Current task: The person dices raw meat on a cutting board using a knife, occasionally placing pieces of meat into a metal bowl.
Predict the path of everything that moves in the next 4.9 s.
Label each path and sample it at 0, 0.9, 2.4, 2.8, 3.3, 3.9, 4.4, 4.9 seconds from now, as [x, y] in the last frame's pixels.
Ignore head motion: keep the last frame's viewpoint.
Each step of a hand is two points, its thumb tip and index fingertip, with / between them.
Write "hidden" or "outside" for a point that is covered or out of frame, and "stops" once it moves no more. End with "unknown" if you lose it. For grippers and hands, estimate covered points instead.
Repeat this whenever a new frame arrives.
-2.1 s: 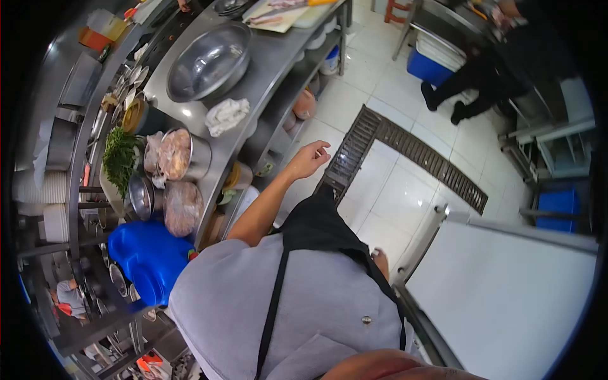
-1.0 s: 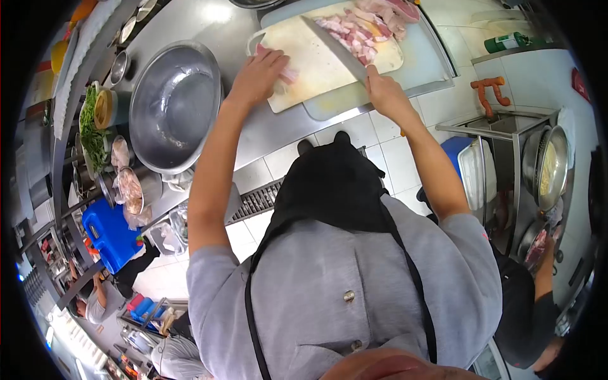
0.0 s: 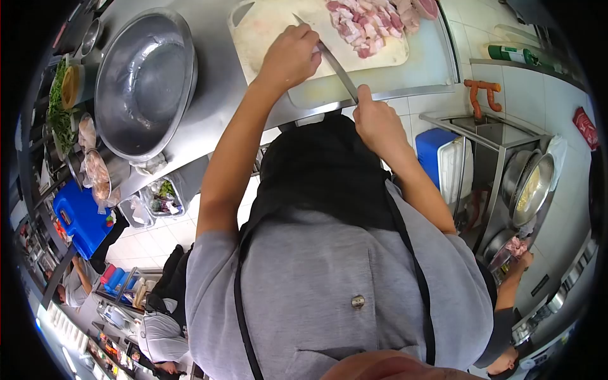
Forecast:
long knife with yellow handle: [342, 74] [345, 75] [323, 69] [344, 86] [366, 60] [329, 44] [333, 47] [346, 73]
strip of raw meat: [313, 47] [310, 48] [294, 60] [290, 59] [314, 48] [311, 57] stops
left hand: [314, 52]/[311, 42] [308, 51]/[310, 43] [296, 61]/[294, 51] [296, 58]/[293, 49] [318, 50]/[316, 37] [318, 55]/[319, 48] [318, 57]/[319, 47] [312, 60]/[312, 48]
right hand: [359, 109]/[366, 100] [369, 117]/[369, 107] [352, 95]/[353, 89] [361, 112]/[365, 106] [370, 93]/[377, 90] [343, 74]/[343, 68] [349, 89]/[352, 80] [372, 111]/[371, 103]

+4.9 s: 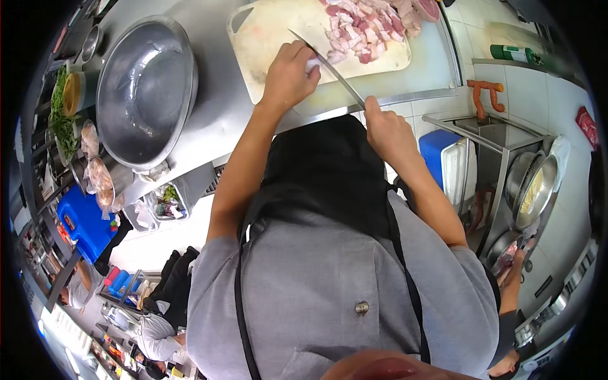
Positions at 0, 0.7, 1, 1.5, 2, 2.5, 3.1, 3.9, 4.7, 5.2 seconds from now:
long knife with yellow handle: [346, 85] [353, 66] [324, 51] [304, 55] [331, 42] [325, 70] [378, 34] [374, 41] [351, 60] [336, 62]
strip of raw meat: [312, 65] [305, 62] [304, 61] [308, 69] [299, 64] [307, 69] hidden hidden hidden hidden
strip of raw meat: hidden hidden hidden hidden hidden hidden [387, 10] [384, 9] [286, 54] [303, 60]
left hand: [313, 66]/[313, 55] [308, 70]/[306, 59] [302, 68]/[300, 60] [308, 67]/[307, 61] [299, 69]/[297, 62] [305, 72]/[305, 60] [319, 38]/[313, 26] [382, 5]/outside [292, 42]/[288, 54] [306, 64]/[302, 53]
right hand: [373, 117]/[372, 110] [373, 99]/[376, 93] [351, 81]/[352, 75] [341, 80]/[337, 71] [360, 71]/[357, 61] [355, 94]/[356, 85] [403, 70]/[401, 59] [387, 74]/[392, 67] [366, 83]/[368, 84] [354, 91]/[359, 87]

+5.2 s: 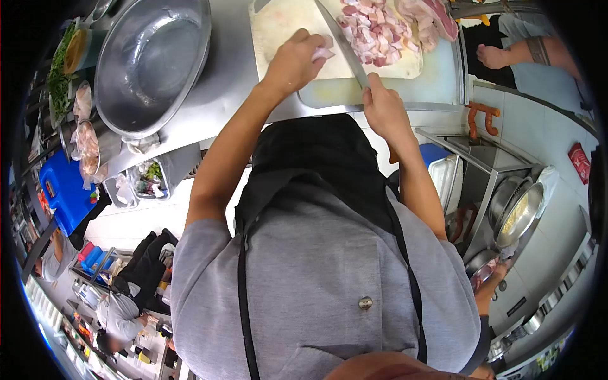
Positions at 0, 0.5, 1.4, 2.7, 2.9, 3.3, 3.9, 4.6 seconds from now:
long knife with yellow handle: [352, 60] [347, 63] [363, 70] [353, 77] [346, 72] [310, 46] [327, 64] [353, 58]
strip of raw meat: [320, 52] [324, 48] [315, 50] [312, 55] [310, 57] [310, 64] [308, 60] [321, 54]
left hand: [322, 56]/[321, 45] [319, 44]/[319, 39] [313, 49]/[314, 42] [317, 59]/[313, 48] [313, 61]/[310, 49] [312, 63]/[313, 58] [310, 60]/[311, 52] [320, 62]/[322, 51]
right hand: [365, 91]/[370, 88] [371, 91]/[373, 87] [380, 103]/[386, 100] [371, 102]/[376, 98] [367, 102]/[373, 99] [336, 77]/[337, 72] [349, 92]/[349, 87] [370, 88]/[376, 85]

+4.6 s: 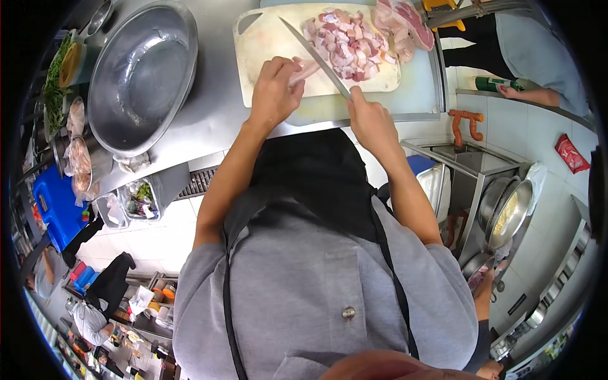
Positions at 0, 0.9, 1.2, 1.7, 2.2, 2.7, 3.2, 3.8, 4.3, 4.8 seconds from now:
long knife with yellow handle: [332, 75] [340, 78] [314, 86] [325, 80] [292, 77] [304, 89] [301, 91] [381, 60] [363, 58] [342, 59]
strip of raw meat: [301, 72] [299, 73] [299, 69] [283, 74] [279, 78] [275, 80] [277, 77] hidden hidden hidden
pile of diced raw meat: [348, 45] [348, 45] [348, 45] [348, 45] [348, 45] [348, 45] [348, 45] [340, 48] [340, 48] [323, 28]
left hand: [300, 80]/[302, 69] [300, 82]/[303, 71] [296, 82]/[300, 74] [285, 76]/[282, 68] [280, 77]/[280, 73] [279, 83]/[275, 77] [278, 80]/[277, 75] [313, 56]/[308, 42] [362, 67]/[357, 27] [344, 38]/[332, 13]
right hand: [349, 103]/[355, 99] [360, 109]/[364, 106] [334, 109]/[336, 104] [344, 109]/[350, 107] [317, 104]/[319, 95] [327, 116]/[335, 114] [324, 119]/[324, 112] [392, 91]/[394, 85] [366, 88]/[366, 86] [338, 72]/[329, 70]

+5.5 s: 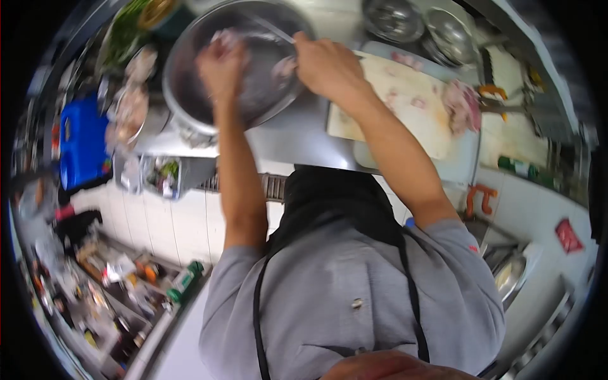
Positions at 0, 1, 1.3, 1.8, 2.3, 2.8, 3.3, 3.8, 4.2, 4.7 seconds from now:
long knife with yellow handle: [287, 38] [445, 122] [427, 117] [407, 150] [335, 105] [438, 166] [447, 207] [463, 184] [447, 165] [449, 168]
pile of diced raw meat: [228, 46] [222, 66] stops
small handful of diced raw meat: [404, 95] [402, 108] [403, 101] [407, 115] [320, 40] hidden hidden hidden hidden hidden
large chunk of raw meat: [462, 105] [462, 105] [462, 105] [462, 105] [462, 105] [462, 105] [466, 104] [453, 81] [432, 118] [426, 100]
left hand: [239, 43]/[220, 37] [408, 92]/[411, 80] [384, 79]/[373, 61] [409, 119]/[408, 98] [326, 45]/[318, 29] [442, 77]/[443, 65] [469, 108]/[480, 103] [466, 72]/[465, 63] [436, 113]/[439, 91] [434, 95]/[434, 88]
right hand: [303, 56]/[306, 49] [446, 153]/[446, 150] [432, 148]/[431, 143] [405, 164]/[398, 164] [331, 118]/[328, 119] [425, 192]/[426, 192] [434, 225]/[433, 228] [452, 204]/[451, 208] [440, 178]/[436, 181] [443, 180]/[438, 179]

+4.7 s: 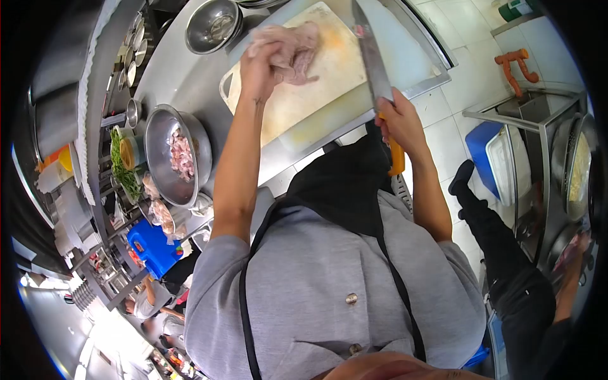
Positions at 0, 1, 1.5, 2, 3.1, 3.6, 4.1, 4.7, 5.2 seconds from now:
long knife with yellow handle: [378, 81] [302, 88] [304, 95] [326, 102] [319, 101] [305, 97] [327, 119] [300, 91] [306, 85]
large chunk of raw meat: [288, 51] [291, 52] [303, 58] [305, 55] [299, 58] [300, 59] [258, 26] [226, 119] [212, 119]
left hand: [276, 45]/[279, 36] [290, 67]/[280, 46] [303, 70]/[310, 52] [312, 61]/[320, 46] [314, 55]/[315, 39] [310, 56]/[308, 41] [258, 34]/[260, 28] [212, 129]/[198, 125] [196, 131]/[188, 119]
right hand: [380, 100]/[377, 103] [298, 88]/[300, 94] [306, 93]/[310, 99] [323, 105]/[328, 110] [318, 105]/[326, 105] [308, 106]/[315, 102] [336, 128]/[349, 128] [320, 108]/[329, 102] [335, 105]/[340, 98]

